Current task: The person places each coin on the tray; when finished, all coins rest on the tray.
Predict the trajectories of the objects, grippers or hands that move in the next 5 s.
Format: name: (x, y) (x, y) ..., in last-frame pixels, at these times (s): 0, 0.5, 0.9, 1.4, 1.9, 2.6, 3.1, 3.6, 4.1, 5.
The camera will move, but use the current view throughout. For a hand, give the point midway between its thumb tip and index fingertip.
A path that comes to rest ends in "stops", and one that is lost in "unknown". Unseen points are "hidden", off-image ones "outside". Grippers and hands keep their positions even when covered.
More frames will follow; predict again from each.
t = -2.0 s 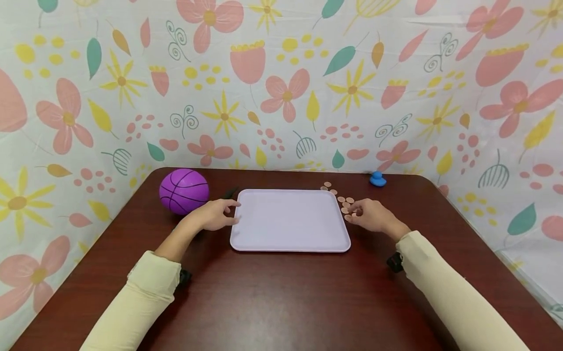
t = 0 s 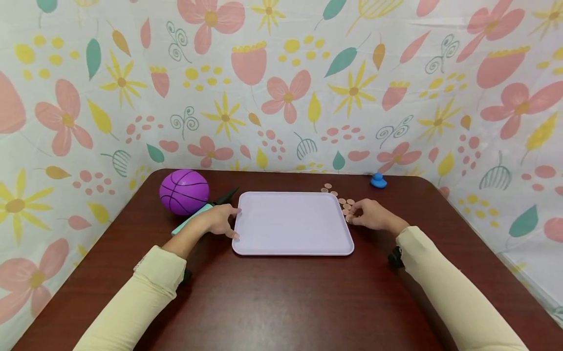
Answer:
copper coin: (348, 218) (350, 220) (349, 220) (344, 208) (328, 205) (300, 201) (284, 196) (273, 195) (265, 195) (264, 199)
right hand: (359, 220) (359, 220) (359, 221) (353, 211) (335, 208) (308, 202) (292, 198) (280, 198) (272, 196) (273, 201)

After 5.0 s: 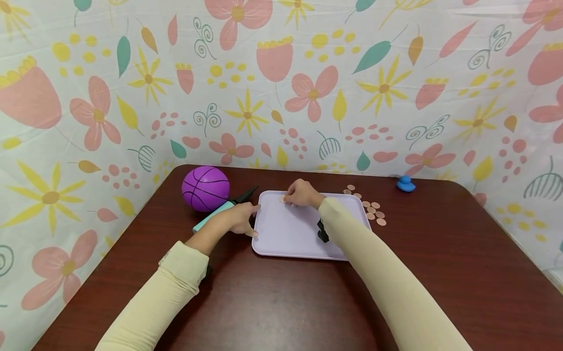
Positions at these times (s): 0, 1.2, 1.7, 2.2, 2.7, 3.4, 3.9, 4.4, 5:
right hand: (293, 201) (306, 198) (339, 201) (371, 204) (387, 219) (391, 224) (392, 223) (390, 220) (386, 217)

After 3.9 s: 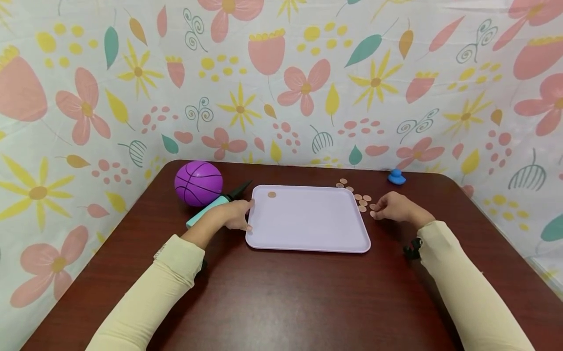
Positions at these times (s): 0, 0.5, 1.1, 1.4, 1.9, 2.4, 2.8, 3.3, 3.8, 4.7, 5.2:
copper coin: (373, 214) (371, 213) (369, 210) (369, 212) (368, 210) (369, 213) (361, 203) (340, 201) (315, 202) (289, 196) (283, 195)
right hand: (383, 216) (381, 212) (377, 210) (378, 212) (378, 211) (378, 214) (371, 204) (349, 203) (325, 203) (299, 197) (292, 196)

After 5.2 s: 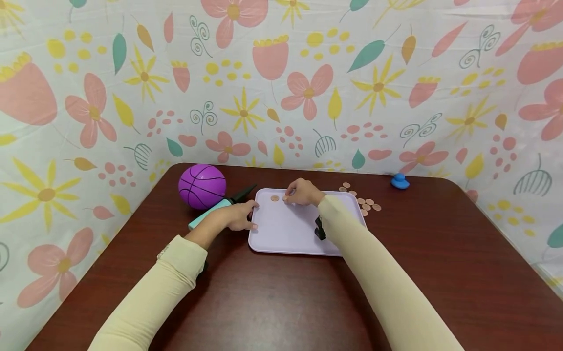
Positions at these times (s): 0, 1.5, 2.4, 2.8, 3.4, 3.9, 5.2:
right hand: (294, 199) (294, 200) (295, 199) (300, 202) (316, 207) (333, 205) (372, 208)

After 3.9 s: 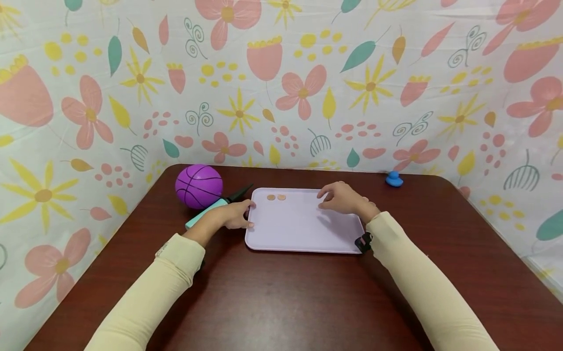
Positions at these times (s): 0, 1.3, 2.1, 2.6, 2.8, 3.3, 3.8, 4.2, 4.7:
copper coin: (359, 210) (359, 210) (359, 209) (359, 209) (360, 209) (360, 210) (360, 211) (358, 202) (340, 198)
right hand: (328, 203) (367, 206) (366, 211) (370, 210) (370, 210) (369, 211) (369, 211) (366, 204) (348, 199)

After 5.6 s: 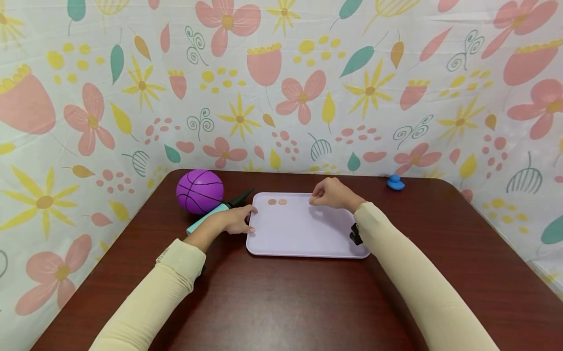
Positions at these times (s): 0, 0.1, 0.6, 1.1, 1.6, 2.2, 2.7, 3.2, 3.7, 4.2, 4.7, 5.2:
copper coin: (313, 200) (310, 201) (302, 203) (296, 201) stops
right hand: (321, 202) (319, 203) (310, 204) (305, 203) (303, 202) (308, 203) (324, 194) (342, 193) (350, 191) (365, 198) (372, 204) (379, 207)

